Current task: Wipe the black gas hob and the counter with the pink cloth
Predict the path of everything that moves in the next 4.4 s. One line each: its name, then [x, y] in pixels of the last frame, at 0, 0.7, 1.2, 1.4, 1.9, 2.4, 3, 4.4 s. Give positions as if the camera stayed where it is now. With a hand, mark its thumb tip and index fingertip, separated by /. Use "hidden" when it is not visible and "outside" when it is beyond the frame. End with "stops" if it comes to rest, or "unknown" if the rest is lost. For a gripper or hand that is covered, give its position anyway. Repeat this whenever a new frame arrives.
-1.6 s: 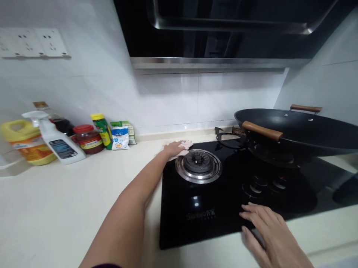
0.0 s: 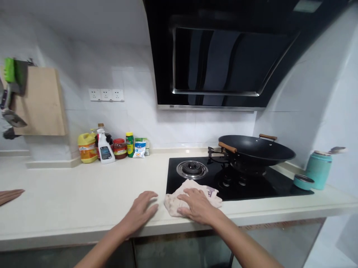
pink cloth: [191, 198] [212, 171] [216, 169] [217, 168] [201, 193] [141, 202] [137, 213] [246, 208]
left hand: [155, 205]/[157, 197] [125, 211]/[126, 205] [124, 214]/[126, 205] [127, 211]/[128, 204] [129, 214]/[132, 205] [108, 203]/[116, 197] [106, 229]/[115, 219] [234, 220]/[238, 209]
right hand: [179, 212]/[177, 199] [205, 167]/[207, 169] unknown

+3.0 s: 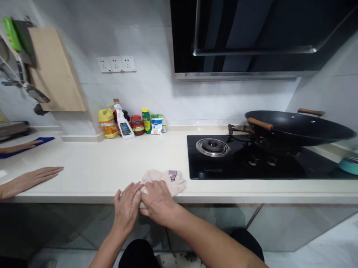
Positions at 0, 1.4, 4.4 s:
pink cloth: [163, 183] [277, 186] hidden
left hand: [139, 194]/[144, 186] [262, 196]/[269, 187] [181, 176]/[179, 175]
right hand: [139, 210]/[141, 193] [267, 204]/[260, 182] unknown

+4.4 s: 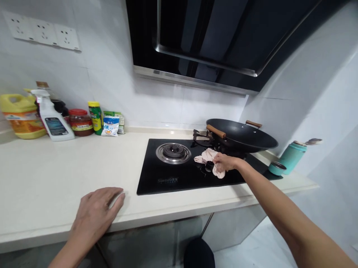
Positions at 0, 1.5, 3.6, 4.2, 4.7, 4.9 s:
pink cloth: hidden hidden [196, 151] [177, 173] [226, 176] [251, 177]

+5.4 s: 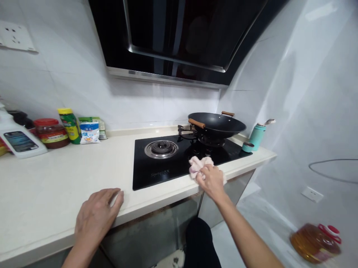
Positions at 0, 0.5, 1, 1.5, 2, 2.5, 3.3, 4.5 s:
pink cloth: [204, 169] [147, 199] [201, 178] [200, 177] [143, 203] [166, 197] [159, 199] outside
left hand: [121, 194]/[120, 194] [118, 192]/[117, 190] [120, 193]/[120, 193] [123, 192]/[121, 192] [115, 199]/[117, 192] [140, 203]/[140, 195] [188, 203]/[187, 186] [73, 229]/[66, 220]
right hand: [199, 175]/[200, 173] [138, 223]/[135, 212] [204, 191]/[202, 183] [198, 194]/[197, 181] [127, 230]/[132, 205] [184, 176]/[180, 170] [194, 167]/[192, 167] [191, 170]/[191, 170]

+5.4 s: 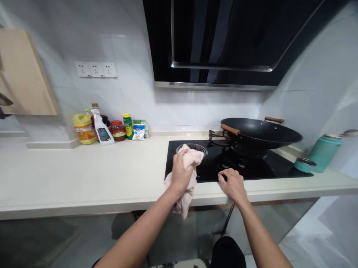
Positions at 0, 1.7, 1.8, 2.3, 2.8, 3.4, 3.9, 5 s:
pink cloth: [185, 177] [118, 192] [132, 193] [186, 201] [149, 204] [125, 206] [146, 201] [143, 202]
left hand: [192, 167]/[189, 152] [140, 190]/[140, 181] [148, 194]/[149, 184] [203, 216]/[205, 196] [159, 216]/[160, 197] [135, 225]/[134, 199] [163, 209]/[161, 193] [142, 203]/[139, 190]

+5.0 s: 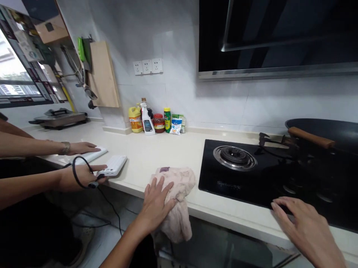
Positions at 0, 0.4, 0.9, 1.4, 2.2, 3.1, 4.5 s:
pink cloth: [174, 198] [176, 190] [193, 161] [195, 154] [191, 193] [197, 169] [168, 163]
left hand: [173, 199]/[172, 184] [187, 177]/[180, 165] [201, 149]/[198, 145] [205, 145]/[201, 144] [201, 177]/[195, 177] [201, 172]/[200, 165] [178, 167]/[176, 158]

